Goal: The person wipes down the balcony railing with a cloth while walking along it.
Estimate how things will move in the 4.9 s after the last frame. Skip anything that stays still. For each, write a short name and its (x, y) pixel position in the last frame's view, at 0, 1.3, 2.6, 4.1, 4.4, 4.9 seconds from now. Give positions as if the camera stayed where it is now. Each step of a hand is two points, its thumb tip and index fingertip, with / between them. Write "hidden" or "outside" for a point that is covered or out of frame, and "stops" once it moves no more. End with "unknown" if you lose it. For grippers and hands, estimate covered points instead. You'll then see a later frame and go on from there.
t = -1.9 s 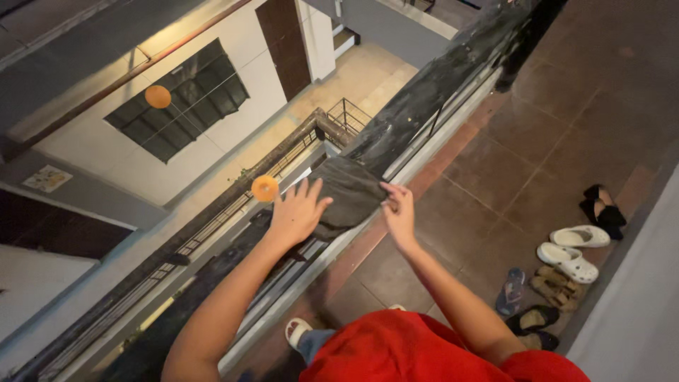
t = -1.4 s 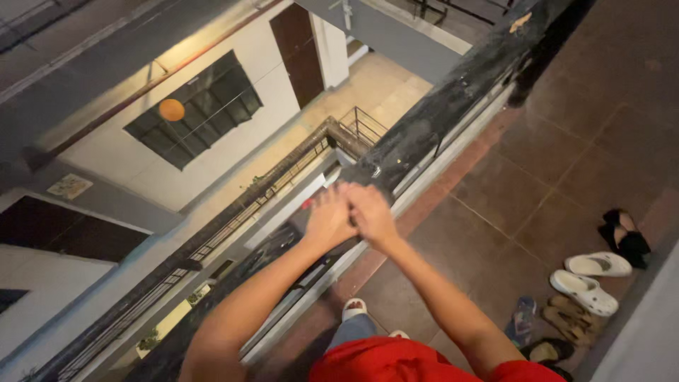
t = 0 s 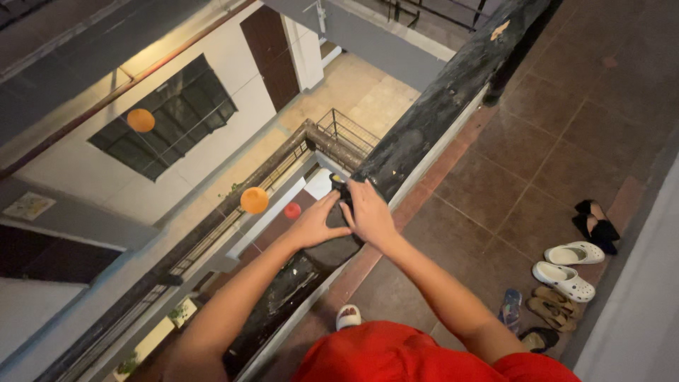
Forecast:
dark grey cloth: (337, 225) (394, 191) (398, 168) (370, 186) (364, 190) (323, 237)
left hand: (348, 233)/(335, 193) (410, 196)/(383, 153) (409, 174)/(383, 139) (384, 180)/(361, 143) (368, 175)/(360, 157) (322, 228)/(318, 222)
right hand: (342, 205)/(349, 179) (407, 178)/(405, 154) (410, 152)/(398, 138) (382, 160)/(382, 137) (360, 163)/(362, 149) (323, 220)/(322, 215)

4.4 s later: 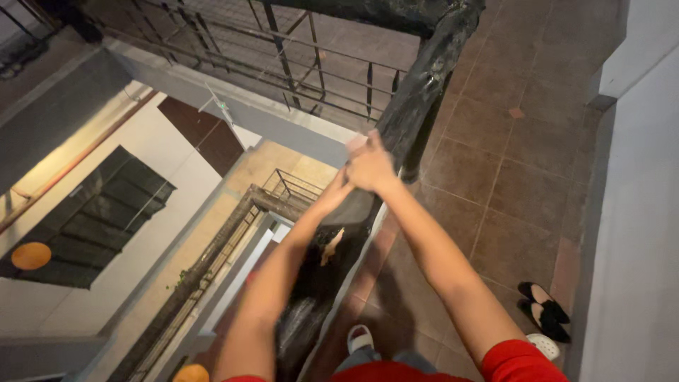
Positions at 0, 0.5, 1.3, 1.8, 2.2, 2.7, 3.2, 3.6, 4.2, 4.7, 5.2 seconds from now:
dark grey cloth: (354, 196) (311, 249) (363, 128) (373, 121) (340, 185) (315, 189) (270, 213) (292, 225) (342, 192) (359, 187) (388, 181)
left hand: (359, 180)/(351, 161) (312, 237)/(309, 231) (383, 141)/(382, 103) (391, 130)/(398, 104) (359, 203)/(367, 168) (322, 195)/(319, 160) (273, 202)/(278, 205) (291, 207)/(298, 211) (352, 185)/(342, 172) (342, 215)/(344, 179) (380, 204)/(371, 168)
right hand: (346, 170)/(349, 155) (304, 236)/(305, 230) (384, 138)/(387, 113) (381, 143)/(394, 124) (352, 208)/(370, 182) (324, 191)/(329, 166) (240, 200)/(269, 198) (267, 211)/(286, 205) (347, 185)/(341, 174) (340, 218)/(361, 189) (376, 210)/(373, 183)

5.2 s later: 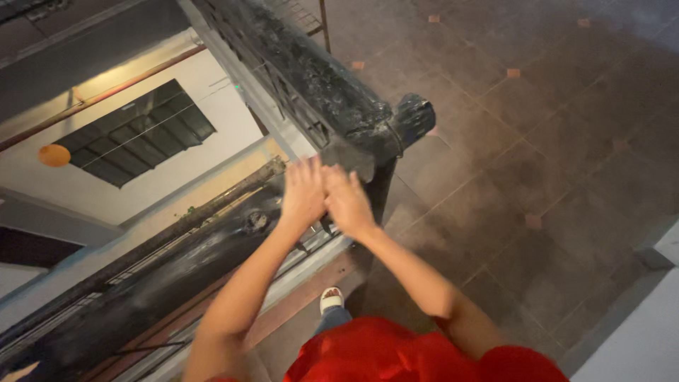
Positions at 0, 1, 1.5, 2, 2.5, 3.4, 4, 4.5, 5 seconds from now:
dark grey cloth: (337, 173) (287, 213) (273, 268) (342, 283) (329, 252) (380, 169) (382, 207) (360, 259) (216, 252)
left hand: (329, 196)/(319, 160) (276, 238)/(275, 212) (270, 293)/(273, 264) (330, 276)/(325, 263) (333, 268)/(339, 241) (382, 174)/(374, 140) (404, 206)/(377, 174) (353, 247)/(346, 235) (236, 257)/(193, 258)
right hand: (326, 202)/(323, 175) (336, 222)/(328, 213) (347, 247)/(338, 241) (353, 246)/(349, 235) (353, 250)/(348, 238) (381, 176)/(380, 151) (385, 169)/(383, 174) (354, 226)/(361, 225) (224, 218)/(200, 209)

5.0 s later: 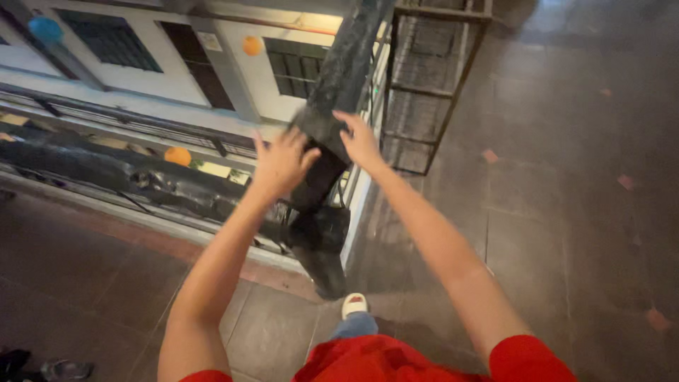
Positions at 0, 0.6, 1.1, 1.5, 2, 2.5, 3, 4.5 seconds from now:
dark grey cloth: (316, 143) (321, 140) (271, 166) (151, 284) (256, 211) (347, 97) (311, 218) (346, 166)
left hand: (320, 154)/(303, 131) (347, 147)/(323, 104) (284, 170)/(262, 164) (155, 286)/(142, 301) (292, 229)/(292, 193) (360, 100)/(322, 74) (314, 232)/(305, 200) (361, 199)/(357, 186)
right hand: (341, 132)/(336, 114) (357, 163)/(350, 157) (345, 192)/(335, 191) (343, 209)/(333, 209) (343, 197)/(333, 196) (396, 148)/(386, 147) (379, 133)/(369, 131) (422, 144)/(413, 142)

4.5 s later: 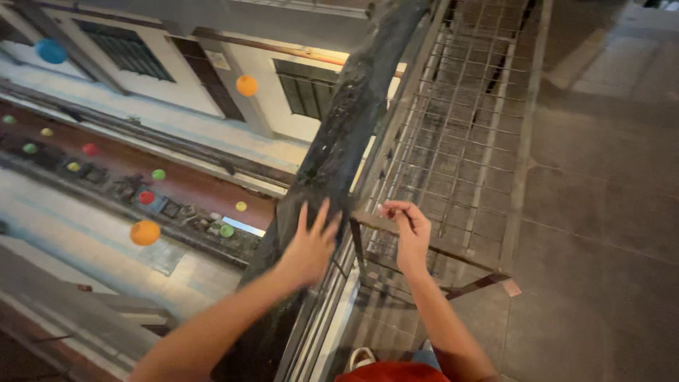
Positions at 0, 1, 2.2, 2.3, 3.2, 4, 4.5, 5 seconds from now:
dark grey cloth: (313, 221) (299, 137) (336, 70) (330, 73) (264, 149) (296, 86) (301, 99) (237, 188)
left hand: (324, 261)/(323, 243) (325, 149)/(315, 114) (353, 61)/(342, 40) (346, 58)/(335, 40) (263, 128)/(260, 139) (311, 70)/(293, 64) (309, 84)/(299, 91) (243, 173)/(236, 181)
right hand: (397, 210)/(388, 206) (483, 156)/(471, 153) (439, 63)/(430, 62) (425, 62)/(415, 59) (345, 91)/(333, 64) (347, 91)/(334, 64) (350, 85)/(337, 58) (345, 88)/(332, 60)

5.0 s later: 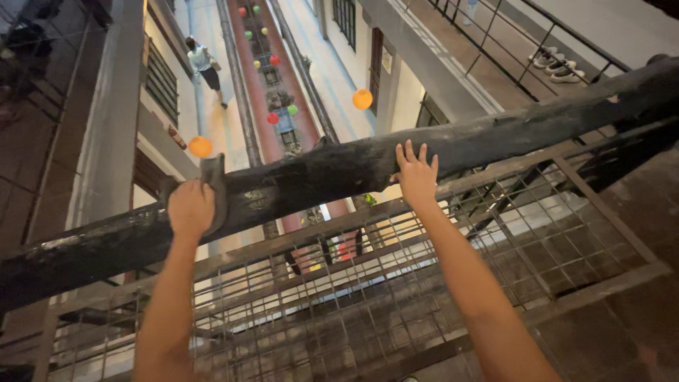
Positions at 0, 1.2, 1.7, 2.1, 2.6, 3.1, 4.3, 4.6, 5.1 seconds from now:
dark grey cloth: (202, 193) (369, 149) (337, 162) (290, 171) (427, 146) (360, 168) (363, 114) (396, 131) (414, 149)
left hand: (216, 186)/(209, 186) (371, 139)/(368, 140) (352, 166)/(355, 148) (316, 174)/(313, 153) (456, 175)/(466, 163) (365, 197)/(386, 182) (365, 127)/(361, 114) (410, 137)/(391, 112) (426, 144)/(416, 141)
right hand: (393, 178)/(399, 146) (431, 179)/(428, 162) (414, 167)/(417, 142) (400, 163)/(403, 142) (461, 160)/(461, 139) (436, 168)/(436, 144) (495, 181)/(494, 164) (498, 194)/(497, 178) (449, 179)/(442, 159)

